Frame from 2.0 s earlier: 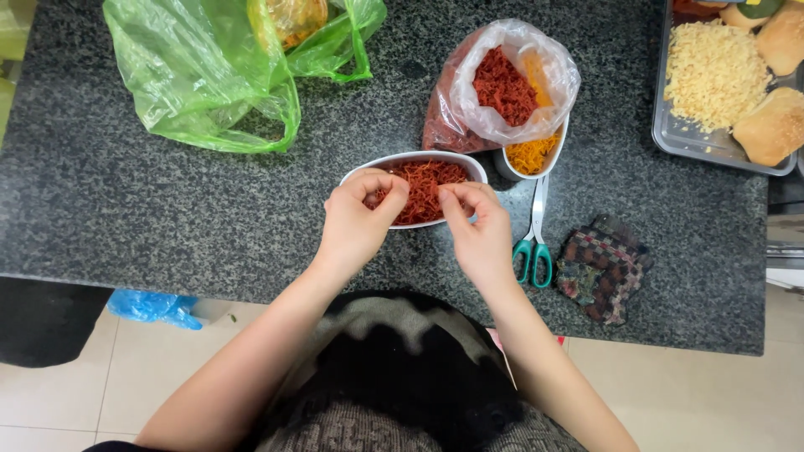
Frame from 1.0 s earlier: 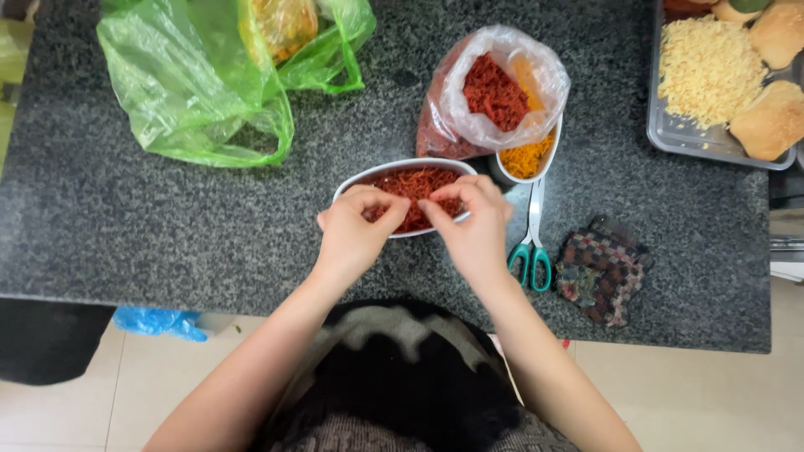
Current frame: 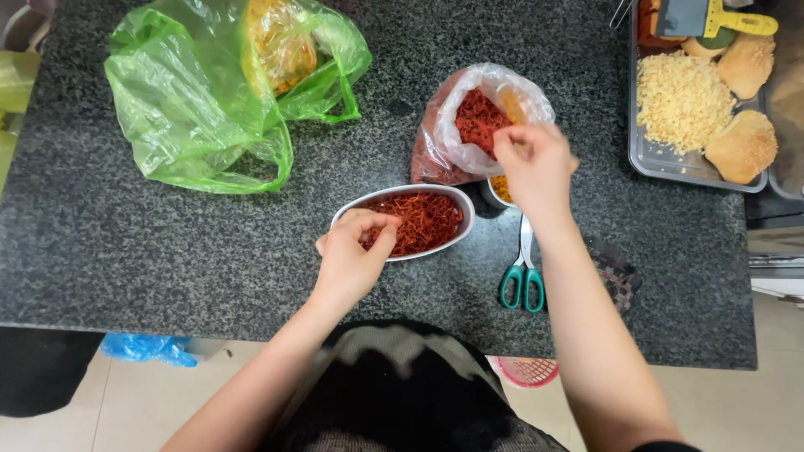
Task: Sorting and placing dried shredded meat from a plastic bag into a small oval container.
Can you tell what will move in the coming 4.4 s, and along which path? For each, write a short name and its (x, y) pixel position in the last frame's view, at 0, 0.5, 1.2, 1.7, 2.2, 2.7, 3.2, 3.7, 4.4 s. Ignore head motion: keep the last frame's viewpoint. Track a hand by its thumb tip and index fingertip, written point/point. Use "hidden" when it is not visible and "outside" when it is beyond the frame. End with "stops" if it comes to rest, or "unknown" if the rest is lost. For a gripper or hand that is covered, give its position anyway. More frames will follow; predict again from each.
red dried meat shred: (499, 133) (422, 215) (466, 203) (502, 207) (453, 211) (440, 223) (436, 234) (433, 241) hidden
left hand: (391, 232)/(398, 226) (416, 229)/(415, 225) (446, 174)/(439, 180) (481, 152)/(472, 146) (452, 213)/(451, 209) (432, 228)/(430, 223) (431, 237)/(429, 236) (432, 241)/(430, 239) (387, 216)/(391, 220)
right hand: (490, 140)/(495, 140) (430, 223)/(429, 219) (472, 213)/(466, 212) (508, 212)/(502, 208) (454, 222)/(456, 215) (443, 233)/(445, 221) (437, 238)/(442, 237) (436, 248)/(437, 242) (444, 221)/(453, 215)

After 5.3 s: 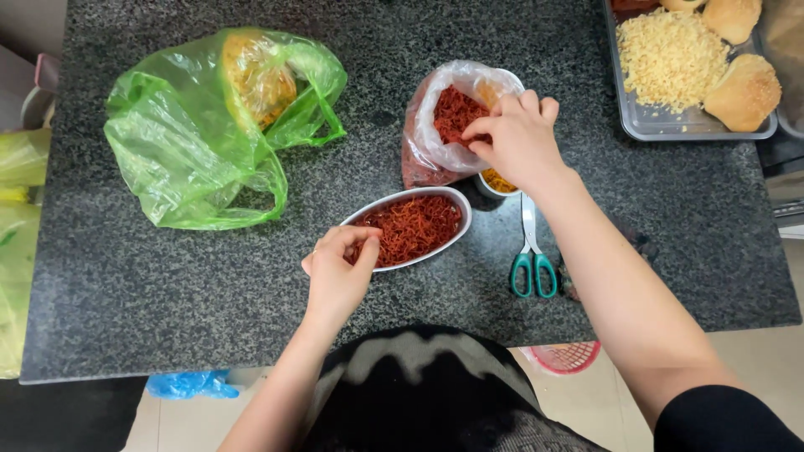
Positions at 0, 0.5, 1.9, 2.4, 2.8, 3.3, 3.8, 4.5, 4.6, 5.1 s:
red dried meat shred: hidden (464, 124) (393, 234) (398, 240) (396, 230) (395, 228) (396, 231) (387, 226) (387, 222) (393, 230)
left hand: (374, 243)/(378, 237) (382, 250)/(389, 241) (391, 251)/(390, 244) (392, 254)/(394, 248) (393, 244)/(392, 238) (393, 246)/(391, 236) (390, 244)/(389, 238) (384, 245)/(387, 241) (384, 243)/(387, 238) (390, 250)/(389, 242)
right hand: (472, 149)/(469, 138) (467, 132)/(469, 126) (402, 245)/(398, 241) (420, 231)/(414, 228) (409, 237)/(401, 233) (400, 242)/(398, 235) (400, 243)/(397, 237) (417, 230)/(411, 227) (418, 231)/(412, 228) (399, 244)/(397, 238)

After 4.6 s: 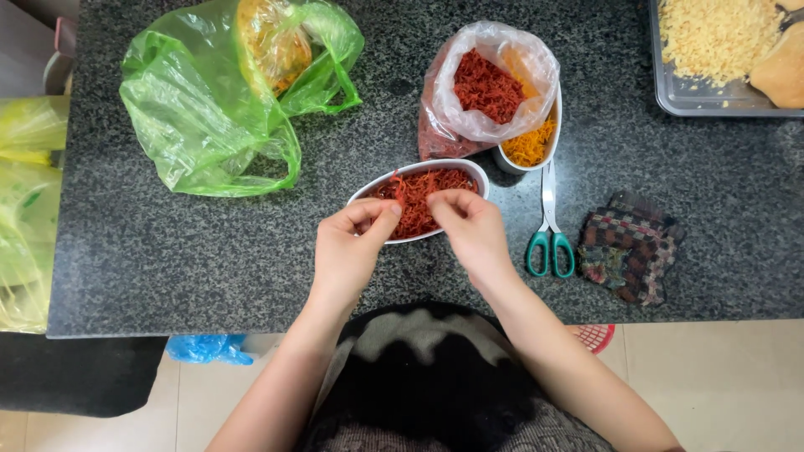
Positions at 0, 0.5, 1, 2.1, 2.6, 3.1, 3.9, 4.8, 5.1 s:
red dried meat shred: (400, 193) (405, 202) (404, 204) (403, 210) hidden hidden hidden hidden hidden
red dried meat shred: hidden hidden hidden hidden hidden hidden (424, 195) (430, 206) (426, 213)
left hand: (396, 214)/(398, 210) (401, 222)/(401, 214) (399, 223)/(400, 218) (400, 219)/(397, 218) (392, 210)/(392, 203) (387, 210)/(384, 209) (417, 208)/(416, 203) (420, 214)/(422, 209) (417, 220)/(418, 213)
right hand: (431, 204)/(425, 201) (411, 216)/(409, 211) (410, 221)/(411, 216) (438, 207)/(440, 201) (454, 184)/(452, 180) (496, 100)/(500, 89) (433, 198)/(428, 192) (438, 206)/(433, 200) (429, 219)/(427, 209)

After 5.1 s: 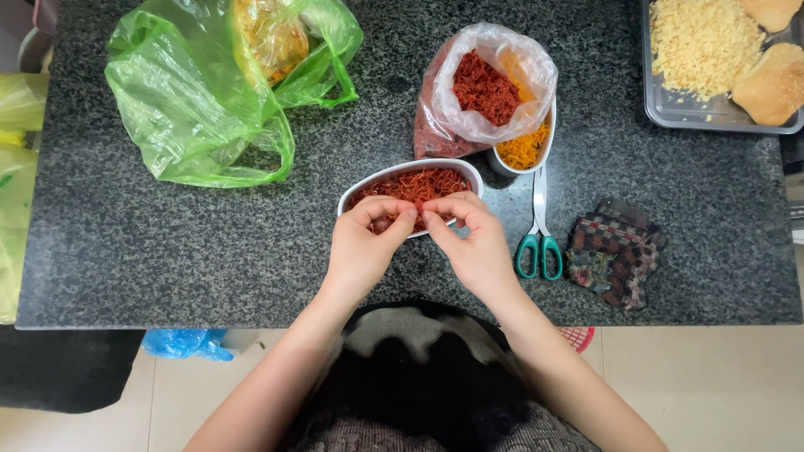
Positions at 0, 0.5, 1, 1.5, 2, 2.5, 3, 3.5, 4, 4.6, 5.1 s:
red dried meat shred: hidden hidden hidden hidden hidden hidden (482, 84) (416, 192) (413, 198) (404, 194) (394, 194)
left hand: (411, 218)/(412, 211) (418, 219)/(415, 218) (400, 217)/(403, 207) (404, 216)/(407, 213) (396, 217)/(400, 204) (384, 212)/(389, 202) (381, 210)/(386, 199) (412, 198)/(414, 189) (404, 210)/(404, 205) (398, 203)/(401, 206) (395, 209)/(399, 211)
right hand: (423, 218)/(421, 208) (425, 216)/(422, 211) (431, 212)/(430, 206) (426, 217)/(426, 214) (429, 205)/(429, 203) (493, 79)/(492, 79) (481, 92)/(488, 85) (425, 208)/(421, 200) (430, 209)/(421, 205) (419, 201)/(419, 189) (438, 193)/(432, 191)

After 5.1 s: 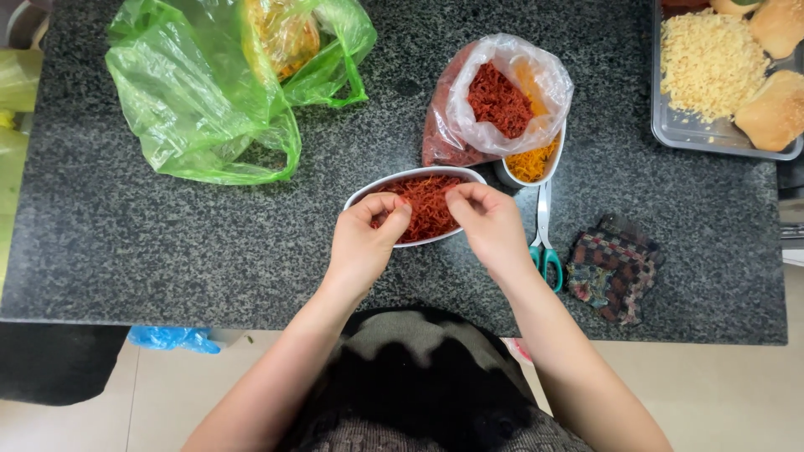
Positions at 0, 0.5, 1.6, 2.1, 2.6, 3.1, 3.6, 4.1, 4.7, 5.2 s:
red dried meat shred: (404, 198) (420, 207) (419, 205) (419, 200) (420, 207) hidden hidden hidden hidden hidden
left hand: (406, 213)/(409, 215) (418, 213)/(415, 204) (412, 210)/(410, 206) (412, 212)/(412, 207) (418, 212)/(414, 209) (382, 197)/(376, 197) (378, 218)/(377, 213) (389, 221)/(381, 224) (407, 217)/(402, 210) (406, 221)/(402, 217)
right hand: (449, 200)/(442, 197) (427, 213)/(427, 208) (424, 213)/(423, 205) (431, 200)/(424, 204) (426, 212)/(427, 205) (450, 200)/(456, 197) (413, 223)/(413, 217) (410, 222)/(414, 218) (417, 217)/(414, 212) (421, 220)/(417, 215)

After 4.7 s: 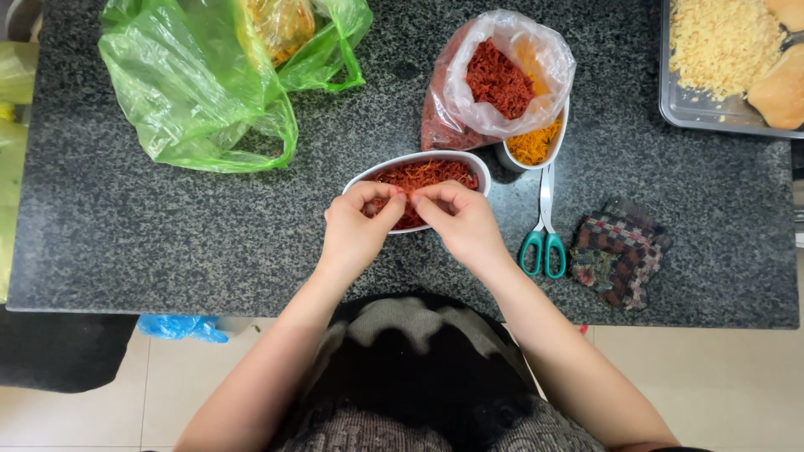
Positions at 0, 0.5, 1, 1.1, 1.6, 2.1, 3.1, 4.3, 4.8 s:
left hand: (405, 202)/(400, 195) (404, 207)/(400, 203) (402, 201)/(398, 197) (409, 203)/(407, 195) (386, 182)/(382, 184) (366, 198)/(366, 184) (381, 220)/(387, 222) (381, 214)/(385, 205) (409, 207)/(407, 201)
right hand: (415, 202)/(412, 197) (419, 205)/(415, 200) (428, 201)/(424, 198) (424, 205)/(421, 200) (450, 177)/(452, 178) (460, 202)/(446, 194) (445, 215)/(432, 206) (428, 201)/(434, 199) (429, 205)/(427, 205)

